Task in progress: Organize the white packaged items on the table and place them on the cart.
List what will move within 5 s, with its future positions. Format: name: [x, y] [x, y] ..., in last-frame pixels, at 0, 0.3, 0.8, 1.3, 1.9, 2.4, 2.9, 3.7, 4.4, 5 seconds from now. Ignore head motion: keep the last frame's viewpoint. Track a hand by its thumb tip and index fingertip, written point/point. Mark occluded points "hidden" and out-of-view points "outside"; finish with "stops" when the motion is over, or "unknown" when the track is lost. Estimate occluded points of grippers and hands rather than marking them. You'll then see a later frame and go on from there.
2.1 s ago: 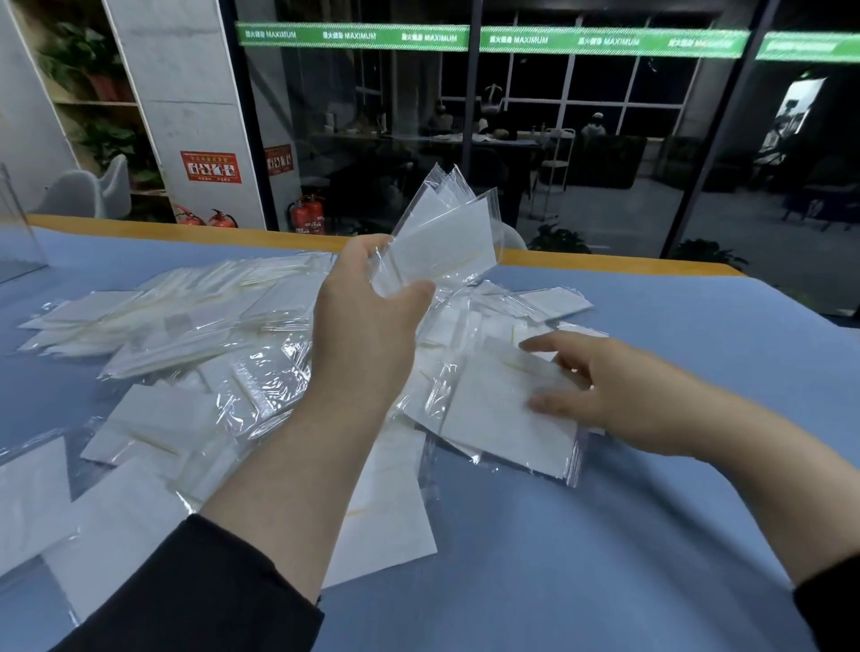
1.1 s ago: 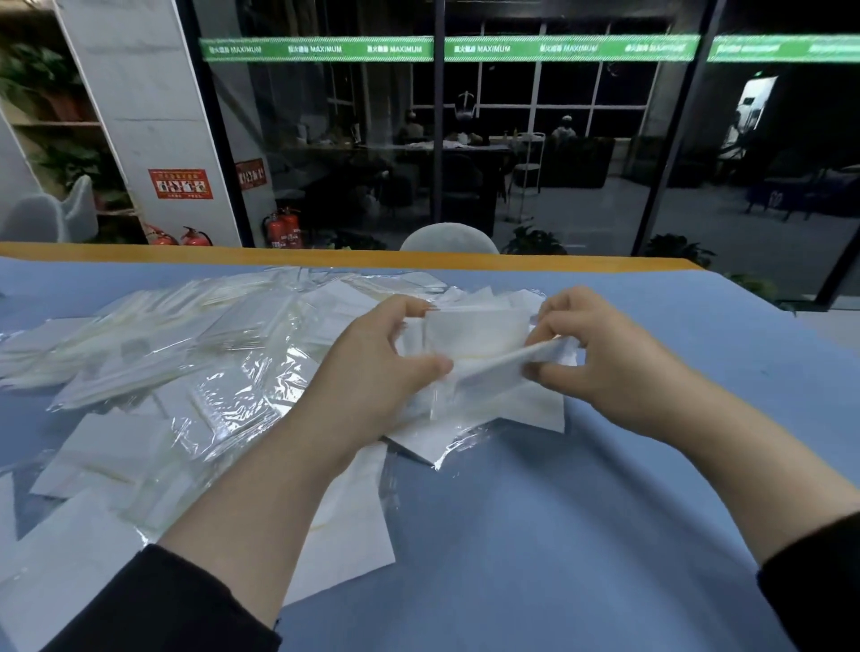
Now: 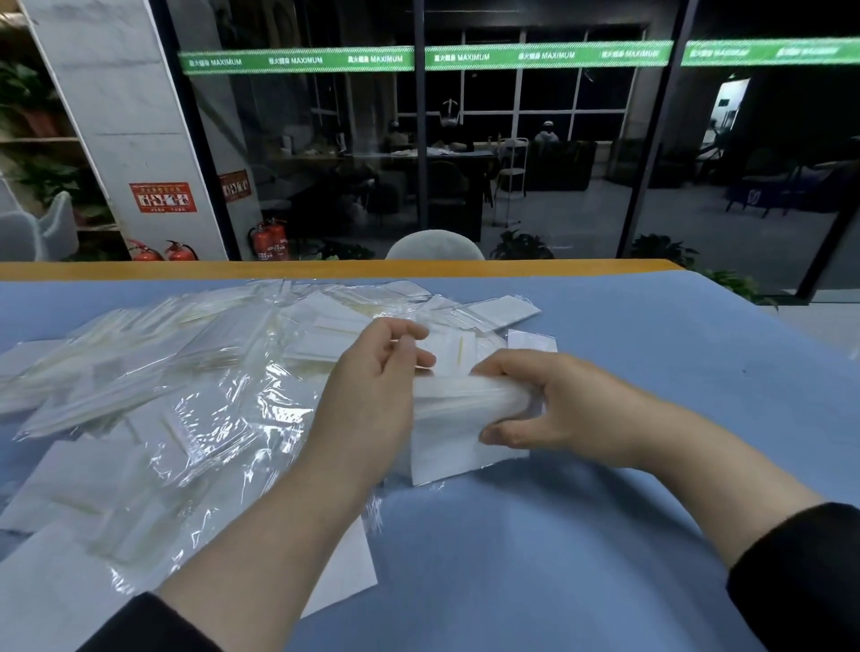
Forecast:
stack of white wrapped packets: [466, 419] [482, 373] [430, 326] [431, 326] [425, 326] [417, 315] [428, 321] [654, 463] [715, 483] [719, 490]
white packet in clear wrap: [532, 345] [533, 351] [534, 360] [532, 358] [531, 357] [524, 365] [525, 364] [698, 497] hidden hidden
left hand: [407, 329]/[431, 334] [476, 408]/[457, 325] [421, 353]/[394, 311] [421, 352]/[397, 312] [414, 350]/[391, 311] [411, 341]/[383, 301] [415, 346]/[390, 311] [636, 482]/[641, 424] [618, 421]/[642, 427] [631, 393]/[667, 429]
right hand: [485, 432]/[470, 385] [506, 392]/[496, 352] [559, 392]/[544, 353] [540, 358]/[549, 331] [530, 348]/[518, 327] [534, 357]/[541, 336] [532, 353]/[544, 354] [715, 452]/[728, 457] [709, 507]/[744, 377] [722, 513]/[750, 421]

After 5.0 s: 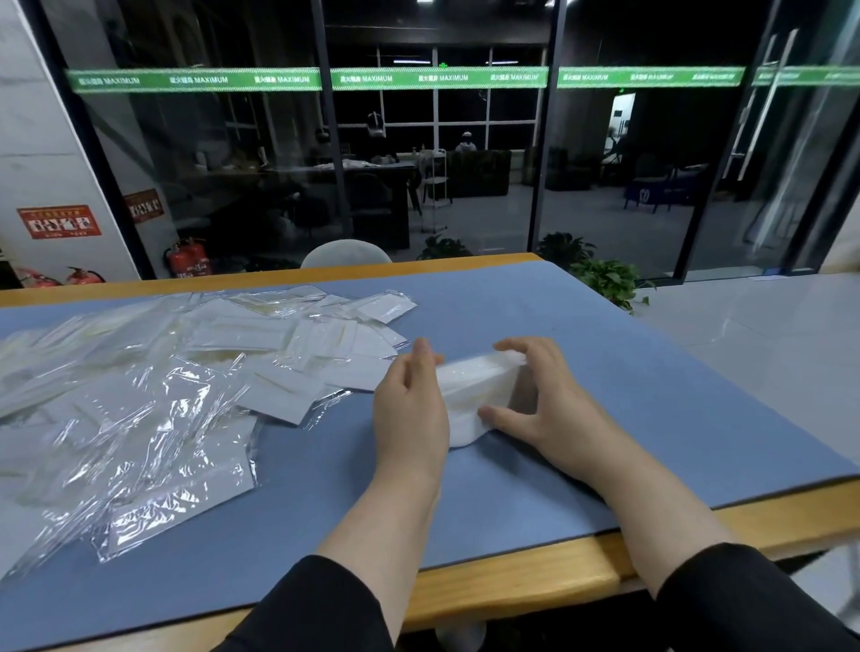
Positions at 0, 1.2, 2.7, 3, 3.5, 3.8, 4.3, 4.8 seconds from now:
stack of white wrapped packets: [477, 393] outside outside outside outside outside outside hidden
left hand: [417, 337]/[447, 359] outside outside outside outside outside outside [307, 342]/[293, 314]
right hand: [484, 408]/[496, 348] outside outside outside outside outside outside [397, 317]/[395, 301]

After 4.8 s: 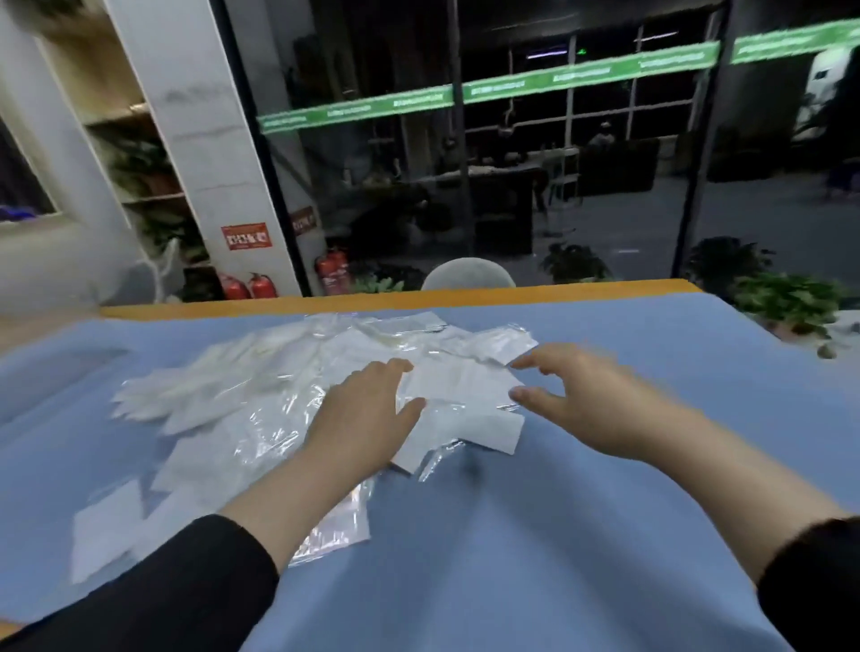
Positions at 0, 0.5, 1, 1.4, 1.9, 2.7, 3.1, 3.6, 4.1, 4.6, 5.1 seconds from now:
stack of white wrapped packets: hidden [477, 348] [457, 345] [468, 294] [441, 386] [289, 328] [268, 328] [344, 343] [340, 346] [343, 324] [332, 322]
small bunch of white wrapped packets: hidden hidden hidden hidden hidden [367, 365] [370, 349] [393, 328] [404, 318] hidden hidden
left hand: [420, 395]/[408, 362] [412, 390]/[387, 342] [417, 393]/[392, 347] [399, 353]/[381, 316] [426, 381]/[436, 352] [292, 323]/[275, 347] [272, 326]/[258, 346] [343, 333]/[352, 343] [331, 324]/[361, 336] [364, 331]/[367, 329] [340, 353]/[338, 335]
right hand: [512, 385]/[510, 361] [462, 378]/[485, 328] [463, 353]/[468, 330] [483, 290]/[482, 305] [441, 377]/[447, 343] [356, 405]/[363, 339] [398, 354]/[398, 364] [401, 334]/[390, 337] [413, 336]/[408, 350] [366, 356]/[353, 326] [391, 372]/[426, 356]

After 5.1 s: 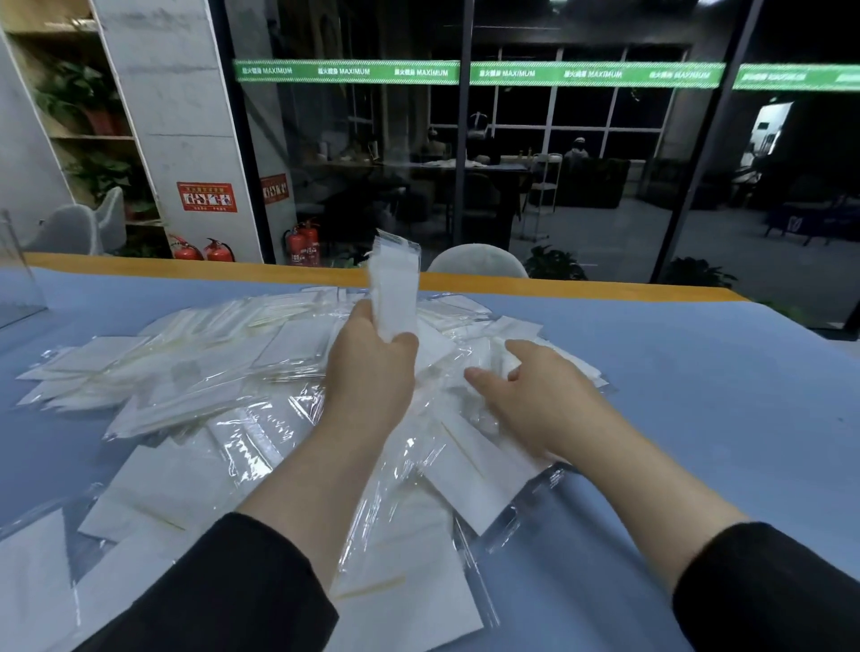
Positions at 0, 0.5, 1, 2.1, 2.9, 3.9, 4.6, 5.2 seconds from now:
stack of white wrapped packets: [395, 289] [393, 288] [412, 282] [791, 391] outside [623, 421] [515, 416] [668, 490]
bunch of white wrapped packets: [494, 376] [507, 346] [572, 276] hidden hidden hidden hidden hidden
white packet in clear wrap: hidden hidden [625, 480] [625, 480] [625, 480] [625, 480] [625, 516] [777, 539]
left hand: [403, 334]/[399, 308] [400, 333]/[398, 309] [428, 313]/[430, 294] [623, 263]/[603, 281] outside [591, 466]/[592, 422] [489, 460]/[475, 422] [658, 501]/[666, 479]
right hand: [469, 365]/[502, 348] [525, 349]/[517, 346] [586, 285]/[581, 279] [832, 427]/[836, 379] outside [770, 444]/[753, 381] [637, 475]/[647, 476] [715, 499]/[727, 497]

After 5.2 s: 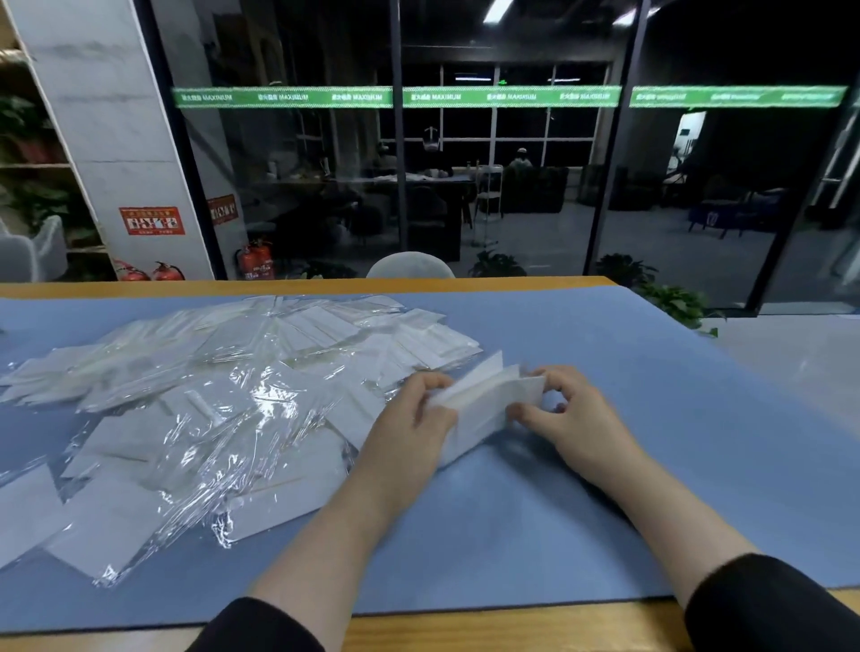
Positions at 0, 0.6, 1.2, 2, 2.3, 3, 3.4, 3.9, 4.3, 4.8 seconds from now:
stack of white wrapped packets: [473, 401] [488, 418] [456, 398] [359, 303] [360, 303] [381, 301] [480, 347] [494, 372] [493, 373] [497, 379]
few white wrapped packets: [441, 344] [441, 344] [441, 344] [425, 346] [421, 346] [503, 334] [498, 378] hidden hidden hidden
left hand: [456, 402]/[460, 389] [437, 363]/[461, 387] [446, 411]/[411, 352] [356, 308]/[347, 319] [356, 309]/[345, 323] [379, 306]/[365, 308] [460, 328]/[463, 344] [445, 333]/[463, 338] [428, 312]/[455, 339] [456, 334]/[464, 342]
right hand: [511, 407]/[519, 405] [499, 435]/[498, 397] [482, 418]/[476, 389] [420, 377]/[428, 323] [432, 352]/[423, 336] [546, 325]/[537, 338] [526, 366]/[535, 331] [501, 376]/[513, 339] [495, 380]/[509, 341] [504, 391]/[513, 335]

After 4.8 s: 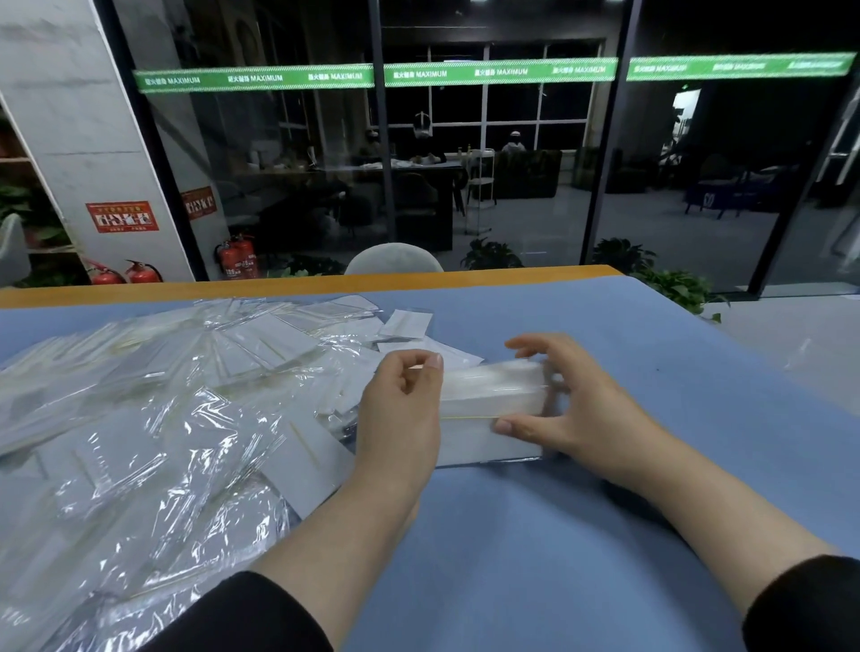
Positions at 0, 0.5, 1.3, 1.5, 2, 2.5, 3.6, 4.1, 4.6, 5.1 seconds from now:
stack of white wrapped packets: [486, 410] [497, 412] [478, 411] [482, 415] [640, 402] hidden hidden hidden hidden hidden
left hand: [432, 351]/[443, 360] [442, 352]/[459, 368] [353, 322]/[424, 330] [385, 323]/[443, 335] [636, 418]/[605, 343] unknown
right hand: [496, 426]/[506, 351] [512, 425]/[517, 353] [507, 429]/[505, 392] [505, 431]/[500, 393] [684, 444]/[701, 386] unknown

